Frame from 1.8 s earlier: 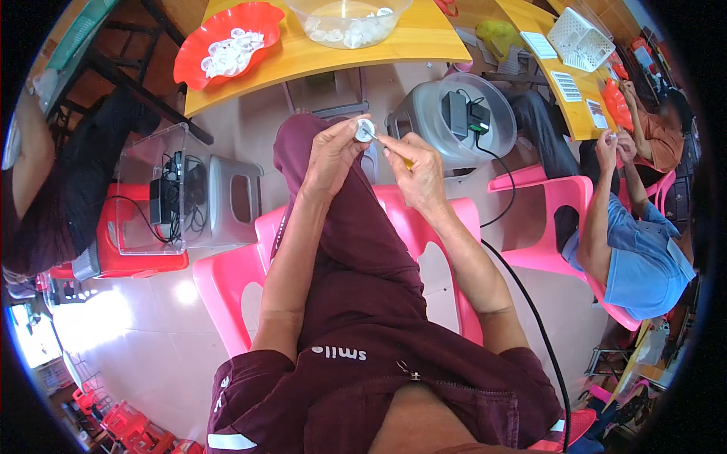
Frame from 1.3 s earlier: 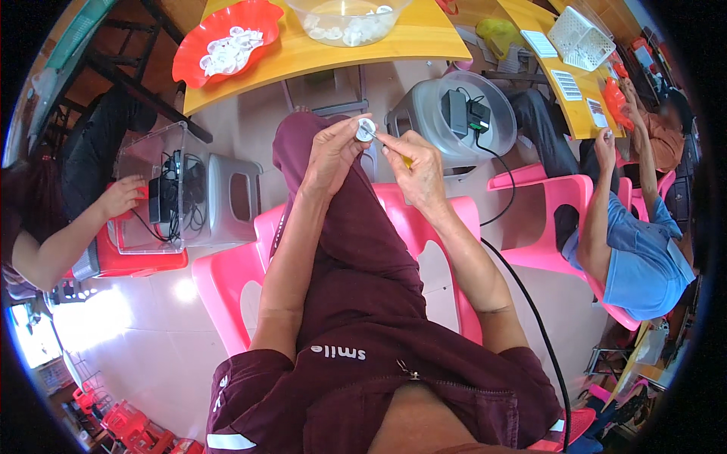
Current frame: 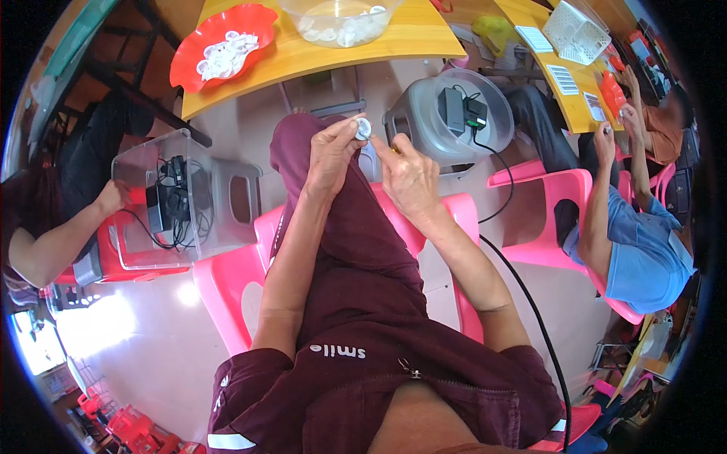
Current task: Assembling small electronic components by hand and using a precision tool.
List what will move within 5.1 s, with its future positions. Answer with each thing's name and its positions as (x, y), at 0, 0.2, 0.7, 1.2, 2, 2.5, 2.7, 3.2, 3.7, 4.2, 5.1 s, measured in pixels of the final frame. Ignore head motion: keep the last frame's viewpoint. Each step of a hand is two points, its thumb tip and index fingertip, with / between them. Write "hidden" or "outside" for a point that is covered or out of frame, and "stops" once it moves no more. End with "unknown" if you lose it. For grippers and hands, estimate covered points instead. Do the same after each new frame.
left hand: (353, 122)/(363, 116) (351, 121)/(363, 115) (349, 120)/(363, 114) (349, 122)/(362, 114) (353, 121)/(365, 115) (353, 122)/(365, 116) (355, 122)/(366, 116) (352, 120)/(364, 114) (353, 123)/(365, 112) (360, 128)/(365, 112) (365, 132)/(362, 113)

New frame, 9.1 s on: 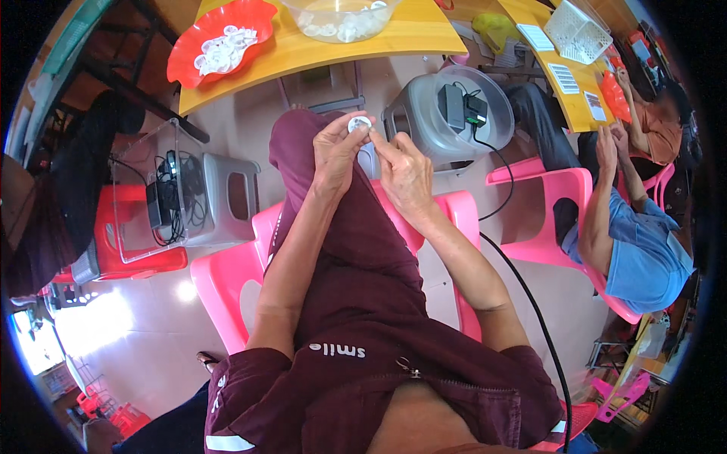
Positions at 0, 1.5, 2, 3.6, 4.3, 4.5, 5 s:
small yellow and black screwdriver: (390, 143) (393, 142) (384, 139) (368, 149) (414, 128) (403, 134) (406, 127)
round white plastic component: (359, 125) (311, 100) (210, 33) hidden hidden hidden hidden
round white plastic component: hidden hidden hidden hidden (370, 96) (376, 120) (368, 117)
left hand: (363, 126)/(363, 112) (291, 97)/(308, 85) (193, 27)/(203, 28) outside (355, 90)/(356, 73) (363, 113)/(363, 90) (351, 100)/(359, 82)
right hand: (383, 152)/(373, 133) (381, 144)/(378, 126) (378, 144)/(375, 128) (371, 157)/(365, 143) (392, 133)/(401, 102) (370, 142)/(383, 97) (365, 146)/(368, 93)

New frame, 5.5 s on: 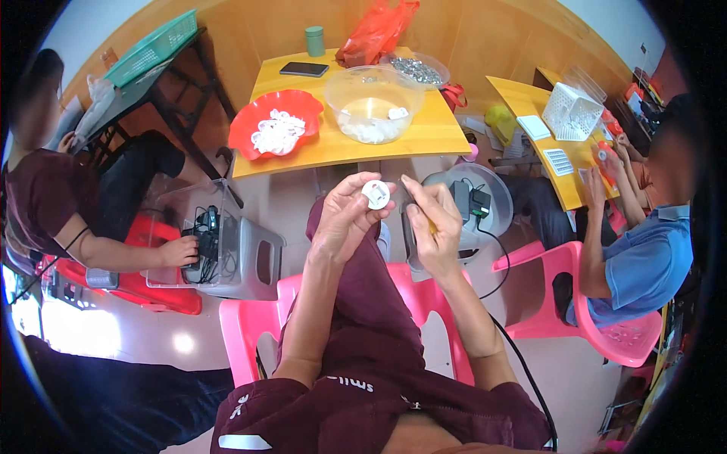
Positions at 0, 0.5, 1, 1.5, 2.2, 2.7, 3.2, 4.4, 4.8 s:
small yellow and black screwdriver: (425, 216) (418, 226) (416, 225) (407, 218) stops
right hand: (407, 210)/(408, 181) (403, 216)/(398, 189) (400, 215)/(395, 191) (397, 220)/(386, 197) (403, 220)/(393, 194) (403, 224)/(389, 198) stops

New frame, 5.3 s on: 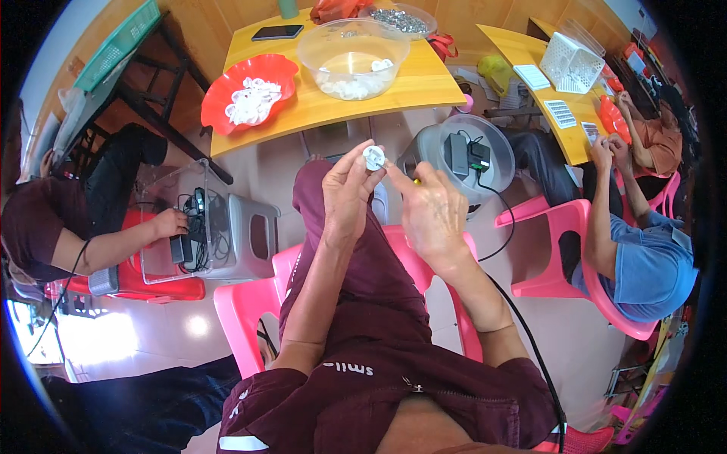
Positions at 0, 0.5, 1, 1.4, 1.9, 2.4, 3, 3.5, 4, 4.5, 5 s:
small yellow and black screwdriver: (413, 180) (405, 176) (404, 176) (401, 176) (397, 177) stops
right hand: (410, 191)/(395, 165) (402, 183)/(387, 160) (398, 182)/(386, 161) (396, 183)/(382, 162) (392, 185)/(378, 165) (394, 181)/(382, 165) (391, 182)/(377, 165) (391, 186)/(377, 167) stops

